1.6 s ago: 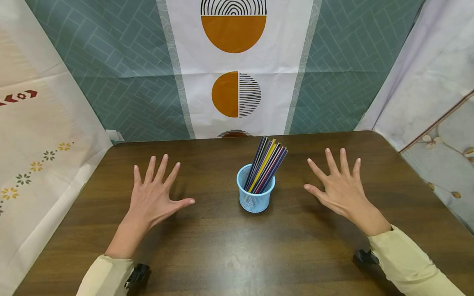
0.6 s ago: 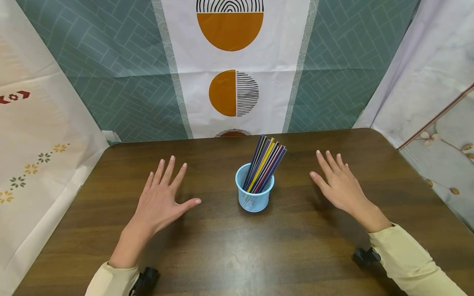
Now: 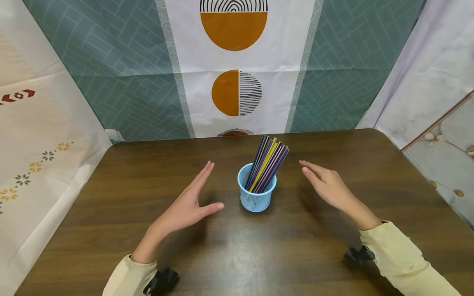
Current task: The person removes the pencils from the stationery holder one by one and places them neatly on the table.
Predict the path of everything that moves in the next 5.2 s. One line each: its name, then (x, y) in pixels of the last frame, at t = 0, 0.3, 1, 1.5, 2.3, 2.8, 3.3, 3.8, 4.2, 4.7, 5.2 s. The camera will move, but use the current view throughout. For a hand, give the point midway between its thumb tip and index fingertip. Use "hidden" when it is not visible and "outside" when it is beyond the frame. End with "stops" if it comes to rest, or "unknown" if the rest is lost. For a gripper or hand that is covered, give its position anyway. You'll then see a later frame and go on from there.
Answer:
dark blue striped pencil: hidden hidden hidden hidden (274, 171) (274, 170) (276, 169) (278, 166) (276, 165) (276, 162) (285, 151)
left hand: (215, 183) (221, 177) (241, 180) (247, 178) stops
right hand: (299, 165) (291, 167) (280, 171) (273, 172) (272, 170) (274, 168) (275, 166) (277, 162) (275, 162) (273, 161) (284, 147)

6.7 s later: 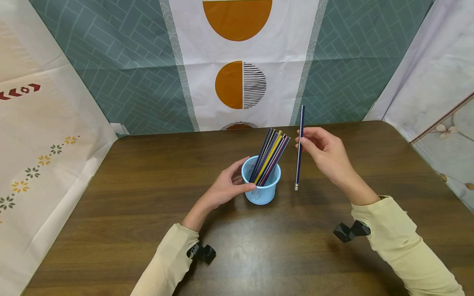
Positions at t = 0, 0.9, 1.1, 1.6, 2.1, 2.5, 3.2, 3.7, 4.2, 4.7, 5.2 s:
dark blue striped pencil: (299, 149) (298, 165) (296, 168) (292, 178) (289, 184) (288, 187) stops
right hand: (296, 136) (294, 150) (292, 153) (287, 160) (283, 166) (282, 170) (281, 172) (281, 173) (281, 172) (285, 171) (286, 169)

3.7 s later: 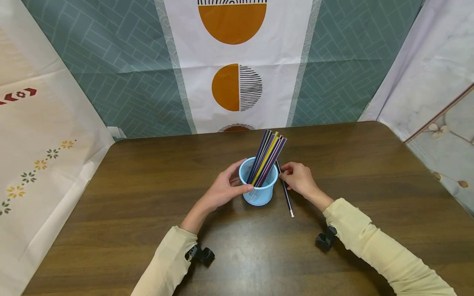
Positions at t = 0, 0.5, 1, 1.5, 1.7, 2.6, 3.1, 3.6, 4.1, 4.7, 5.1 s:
right hand: (278, 173) (278, 173) (282, 171) (282, 170) (283, 166) (276, 164) (271, 164) (269, 163) (271, 163) (274, 159) (276, 157)

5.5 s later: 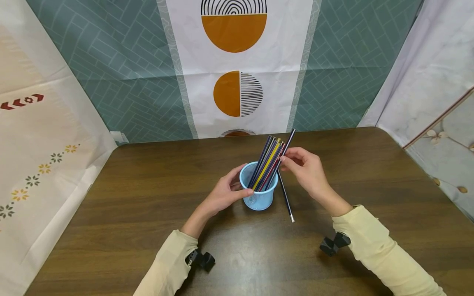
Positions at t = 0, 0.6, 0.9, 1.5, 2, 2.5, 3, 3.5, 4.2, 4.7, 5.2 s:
dark blue striped pencil: (280, 159) (281, 156) (283, 152) (288, 143) (293, 140) (294, 145) (294, 156) (295, 164) (296, 171) (297, 175) (297, 180)
right hand: (278, 157) (280, 154) (282, 149) (287, 138) (291, 134) (293, 139) (290, 148) (289, 153) (291, 160) (291, 164) (289, 168)

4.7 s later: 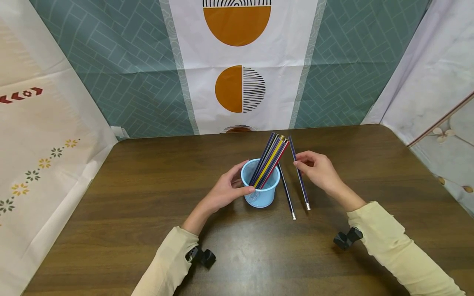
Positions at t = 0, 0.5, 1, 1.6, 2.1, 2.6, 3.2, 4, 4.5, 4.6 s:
dark blue striped pencil: (299, 173) (299, 178) (297, 181) (294, 184) (293, 185) stops
right hand: (293, 161) (292, 165) (288, 168) (287, 171) (286, 172) (286, 173) (286, 173) (289, 170) (285, 166) (284, 166)

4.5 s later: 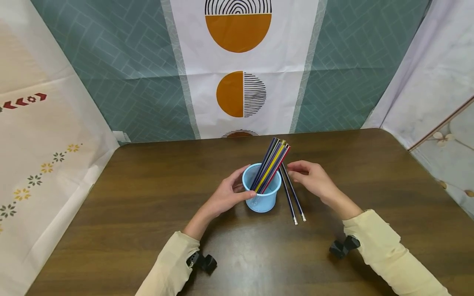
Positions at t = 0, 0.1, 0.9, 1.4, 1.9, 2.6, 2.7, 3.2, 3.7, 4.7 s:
red pencil: (276, 171) (276, 171) (276, 171) (276, 171) (276, 170) (278, 169) (278, 169) (280, 166) (282, 166) (289, 155)
right hand: (287, 170) (285, 170) (276, 169) (274, 170) (274, 170) (276, 168) (277, 168) (278, 165) (280, 163) (287, 151)

